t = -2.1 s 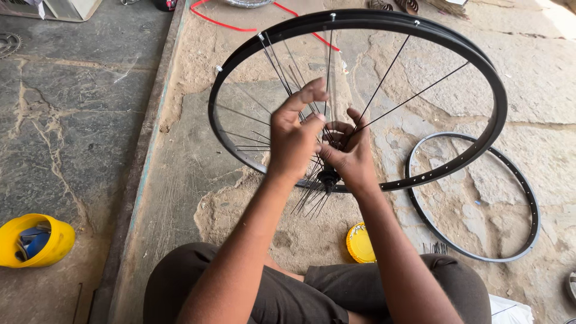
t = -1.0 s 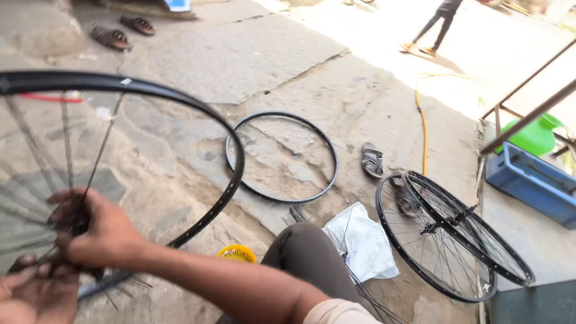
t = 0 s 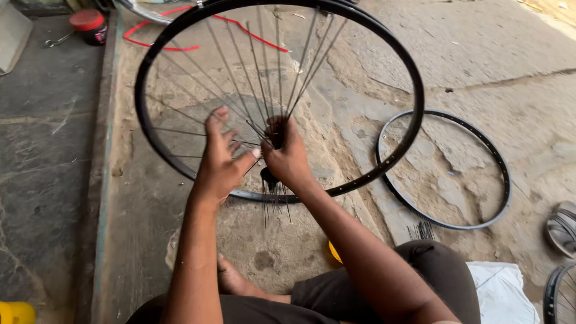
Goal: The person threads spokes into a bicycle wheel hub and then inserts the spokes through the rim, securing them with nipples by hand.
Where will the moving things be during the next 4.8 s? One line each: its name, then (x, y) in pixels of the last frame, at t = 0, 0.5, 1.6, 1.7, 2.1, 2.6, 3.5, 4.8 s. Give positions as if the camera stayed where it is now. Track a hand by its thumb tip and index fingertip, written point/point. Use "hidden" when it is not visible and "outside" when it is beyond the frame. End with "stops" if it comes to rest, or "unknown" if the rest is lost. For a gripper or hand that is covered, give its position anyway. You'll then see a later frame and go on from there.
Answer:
black bicycle wheel with hub and loose spokes: (277, 108) (272, 108) (262, 133) (259, 129) (255, 127) (267, 132) (259, 133) (180, 180)
left hand: (260, 146)/(219, 109) (266, 122)/(221, 92) (263, 137)/(223, 79) (267, 140)/(213, 81) (259, 115)/(208, 88) (275, 125)/(220, 83) (258, 122)/(196, 88) (236, 143)/(235, 80)
right hand: (261, 141)/(269, 123) (248, 152)/(261, 116) (305, 114)/(296, 127) (291, 106)/(286, 115) (282, 156)/(283, 150) (263, 70)/(247, 73) (235, 128)/(229, 109) (263, 226)/(259, 201)

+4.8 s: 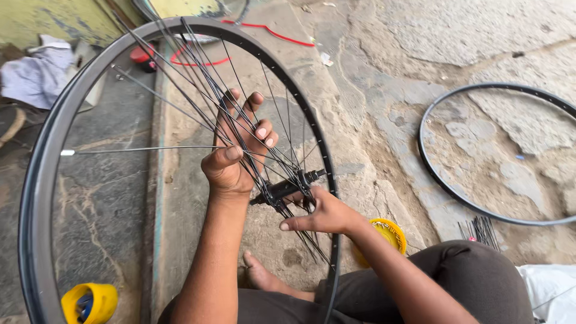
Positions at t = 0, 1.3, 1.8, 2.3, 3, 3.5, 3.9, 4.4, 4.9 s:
black bicycle wheel with hub and loose spokes: (198, 189) (217, 178) (262, 184) (277, 171) (277, 167) (290, 174) (279, 179) (281, 172) (277, 173)
left hand: (235, 155)/(237, 92) (240, 151)/(237, 91) (221, 166)/(222, 126) (238, 177)/(233, 152) (188, 178)/(202, 177) (197, 172)/(191, 167) (239, 174)/(236, 156) (243, 193)/(242, 192) (266, 181)/(270, 180)
right hand: (285, 230)/(285, 204) (292, 214)/(297, 210) (319, 187)/(327, 186) (328, 151)/(328, 153) (338, 181)/(338, 179) (342, 186)/(345, 161) (308, 277)/(313, 277) (352, 215)/(345, 220) (344, 217)/(341, 221)

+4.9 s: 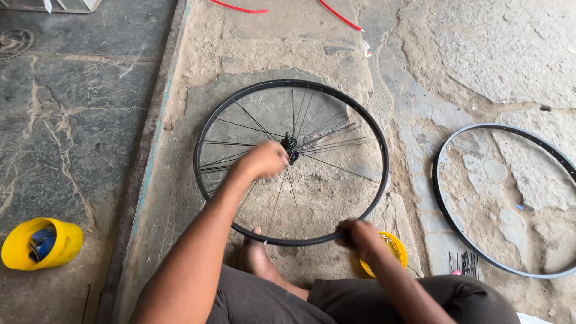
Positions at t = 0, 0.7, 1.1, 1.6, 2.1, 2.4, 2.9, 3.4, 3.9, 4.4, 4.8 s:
left hand: (282, 166)/(284, 165) (289, 155)/(287, 143) (297, 148)/(293, 145) (269, 155)/(277, 147) (264, 151)/(267, 152) (262, 158)/(269, 146) (257, 162)/(259, 158) (283, 178)/(278, 183) (256, 144)/(267, 136) (266, 139)/(268, 141) (269, 143)/(271, 138)
right hand: (348, 220)/(343, 223) (378, 203)/(382, 196) (346, 236)/(351, 229) (313, 261)/(311, 275) (318, 260)/(317, 263) (315, 257)/(316, 260) (291, 183)/(293, 183) (316, 197)/(320, 186) (336, 179)/(320, 190) (328, 204)/(322, 205) (326, 215)/(321, 216)

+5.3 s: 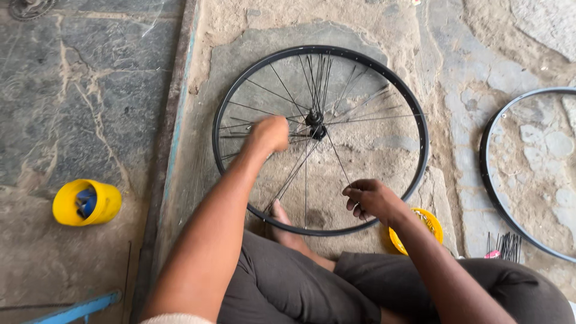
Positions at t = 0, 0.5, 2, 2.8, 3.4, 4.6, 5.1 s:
black bicycle wheel with hub and loose spokes: (320, 137) (321, 138) (327, 147) (322, 143) (320, 145) (320, 138) (318, 127)
left hand: (283, 140)/(278, 135) (354, 176)/(356, 177) (368, 203)/(374, 206) (377, 201)/(383, 203) (378, 205)/(383, 208) (384, 206)/(385, 213) (390, 200)/(388, 211)
right hand: (347, 191)/(342, 195) (393, 236)/(385, 233) (443, 212)/(440, 205) (414, 231)/(416, 226) (414, 234)/(413, 224) (402, 241)/(405, 236) (406, 226)/(413, 219)

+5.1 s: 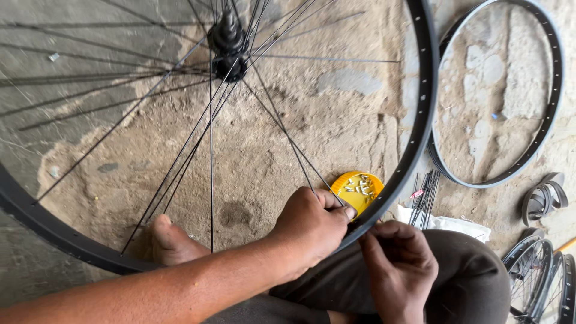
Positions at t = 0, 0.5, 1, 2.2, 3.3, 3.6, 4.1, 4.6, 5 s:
black bicycle wheel with hub and loose spokes: (220, 63) (210, 90) (210, 153) (276, 91) (269, 85) (263, 83) (248, 88) (247, 82) (261, 73)
left hand: (354, 211)/(351, 226) (336, 194)/(336, 207) (321, 194)/(326, 202) (335, 181)/(329, 186) (348, 192)/(341, 198) (340, 186)/(334, 192) (346, 188)/(333, 192) (332, 178)/(312, 158) (304, 170)/(299, 169)
right hand: (368, 235)/(379, 228) (358, 209)/(361, 196) (326, 207)/(321, 198) (358, 217)/(362, 212) unknown

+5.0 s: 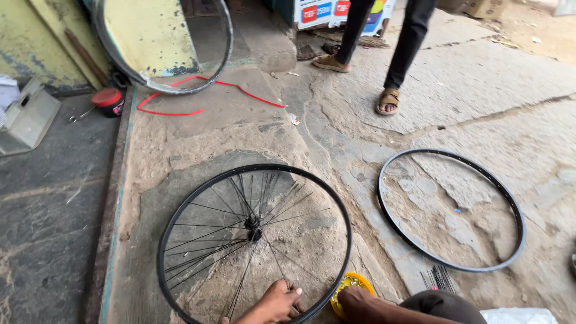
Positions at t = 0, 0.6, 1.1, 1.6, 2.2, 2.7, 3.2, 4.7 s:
black bicycle wheel with hub and loose spokes: (255, 240) (255, 245) (256, 242) (233, 245) (242, 239) (238, 239) (238, 241) (251, 235)
left hand: (299, 289)/(299, 292) (320, 279)/(316, 284) (326, 272)/(322, 274) (313, 268)/(309, 273) (312, 271)/(308, 272) (312, 273)/(309, 276) (316, 275)/(313, 280) (323, 283)/(320, 291)
right hand: (342, 307)/(346, 309) (339, 292)/(341, 291) (333, 297)/(328, 296) (341, 291)/(337, 287) (336, 299)/(338, 294) (333, 296)/(335, 294) (332, 296)/(334, 291) (328, 296)/(328, 290)

